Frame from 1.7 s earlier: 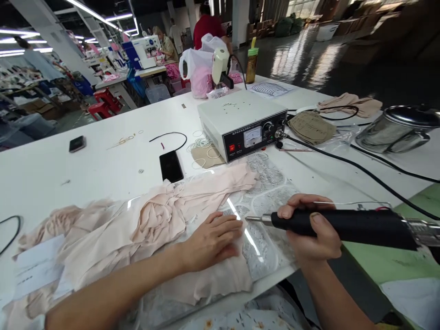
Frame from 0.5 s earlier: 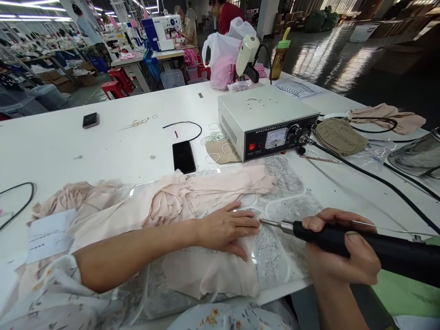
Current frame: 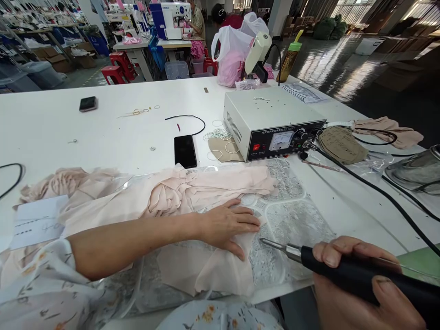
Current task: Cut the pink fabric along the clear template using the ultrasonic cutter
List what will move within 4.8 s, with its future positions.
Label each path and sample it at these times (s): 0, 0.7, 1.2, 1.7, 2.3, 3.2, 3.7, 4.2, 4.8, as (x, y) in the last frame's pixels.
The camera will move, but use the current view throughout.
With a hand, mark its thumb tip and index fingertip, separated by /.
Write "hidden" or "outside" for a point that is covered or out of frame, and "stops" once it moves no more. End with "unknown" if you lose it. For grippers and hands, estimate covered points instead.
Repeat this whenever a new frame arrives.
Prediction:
black handheld ultrasonic cutter: (375, 280) (357, 263) (349, 259) (357, 273) (351, 272) outside outside (387, 308) (385, 299)
single pale pink fabric piece: (210, 259) (210, 260) (210, 260) (210, 261) (209, 260) (213, 267) stops
left hand: (244, 262)/(259, 234) (246, 261)/(263, 232) (245, 259)/(263, 233) (247, 262)/(264, 232) (247, 262)/(264, 232) (256, 263)/(264, 227) (257, 268)/(263, 226) stops
right hand: (371, 278)/(359, 254) (358, 265)/(346, 244) (344, 257)/(337, 244) (349, 270)/(339, 251) (337, 263)/(329, 254) outside/(363, 317) outside/(385, 310) (372, 295)/(359, 279) (370, 286)/(358, 271)

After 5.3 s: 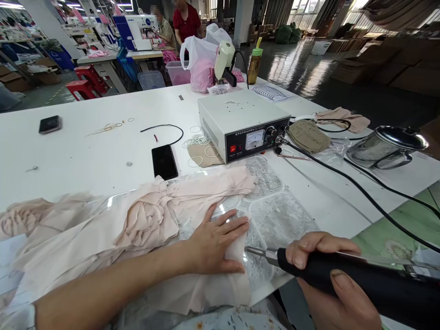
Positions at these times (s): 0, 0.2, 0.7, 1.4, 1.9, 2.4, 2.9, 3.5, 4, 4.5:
black handheld ultrasonic cutter: (354, 277) (339, 272) (327, 271) hidden hidden hidden outside (391, 283) (399, 298) (399, 298)
single pale pink fabric piece: (204, 280) (205, 282) (205, 282) (211, 281) (215, 278) (216, 279) (219, 282) (216, 281) (212, 282) (205, 286)
left hand: (247, 275)/(249, 226) (247, 274)/(250, 226) (247, 275)/(250, 226) (240, 296)/(247, 264) (233, 303)/(243, 279) (242, 311)/(246, 287) (232, 284)/(238, 274) (229, 253)/(230, 245) (231, 245)/(226, 248) (241, 254)/(231, 246)
right hand: (338, 266)/(324, 253) (331, 264)/(318, 251) (325, 262)/(316, 254) (375, 292)/(360, 271) (363, 272)/(353, 256) (330, 253)/(324, 240) (346, 253)/(338, 237) (315, 250)/(308, 237) (256, 270)/(248, 251) (240, 267)/(244, 278)

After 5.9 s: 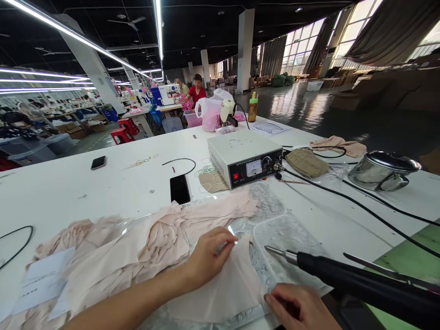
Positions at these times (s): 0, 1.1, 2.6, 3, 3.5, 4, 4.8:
left hand: (235, 246)/(238, 243) (235, 318)/(246, 294) (236, 316)/(252, 298) (241, 322)/(254, 306) (250, 297)/(251, 289) (247, 298)/(248, 287) (251, 284)/(249, 288)
right hand: (264, 291)/(276, 314) (253, 270)/(240, 249) (272, 314)/(256, 297) (265, 285)/(248, 265) (261, 285)/(256, 292) (256, 284)/(258, 292) (251, 282)/(258, 290)

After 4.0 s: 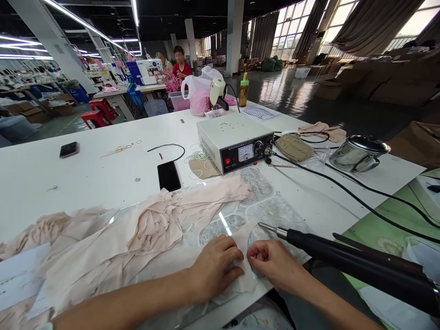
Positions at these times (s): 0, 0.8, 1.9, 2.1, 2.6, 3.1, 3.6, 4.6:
single pale pink fabric piece: (221, 270) (223, 268) (222, 267) (220, 266) (220, 268) (221, 268) (222, 261) (224, 251)
left hand: (240, 273)/(241, 263) (243, 261)/(241, 264) (237, 260)/(239, 266) (237, 259)/(238, 264) (235, 260)/(237, 266) (238, 257)/(240, 262) (233, 274)/(245, 265) (235, 268)/(249, 255)
right hand: (248, 260)/(249, 267) (244, 259)/(250, 265) (246, 259)/(250, 263) (246, 259)/(249, 264) (244, 261)/(251, 268) (250, 258)/(254, 267) (260, 240)/(246, 229) (276, 295)/(258, 282)

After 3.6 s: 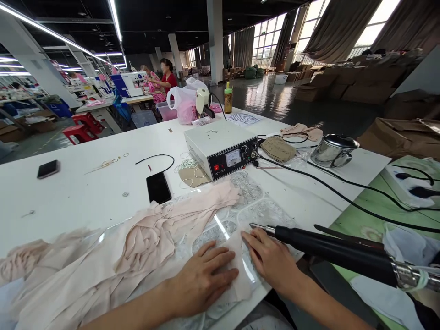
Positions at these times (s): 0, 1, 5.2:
single pale pink fabric piece: (217, 272) (219, 262) (220, 267)
left hand: (229, 284)/(240, 273) (230, 278)/(244, 262) (237, 309)/(253, 277)
right hand: (254, 245)/(239, 235) (272, 301)/(253, 289) unknown

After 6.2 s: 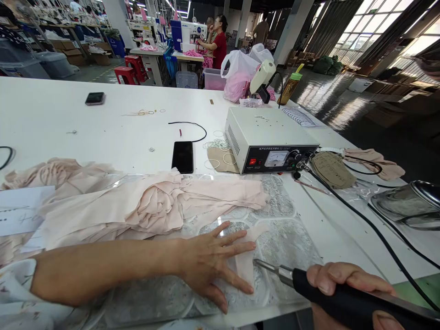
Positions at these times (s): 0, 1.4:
black handheld ultrasonic cutter: (363, 304) (359, 295)
right hand: (382, 310)/(353, 288) (353, 282)/(337, 272)

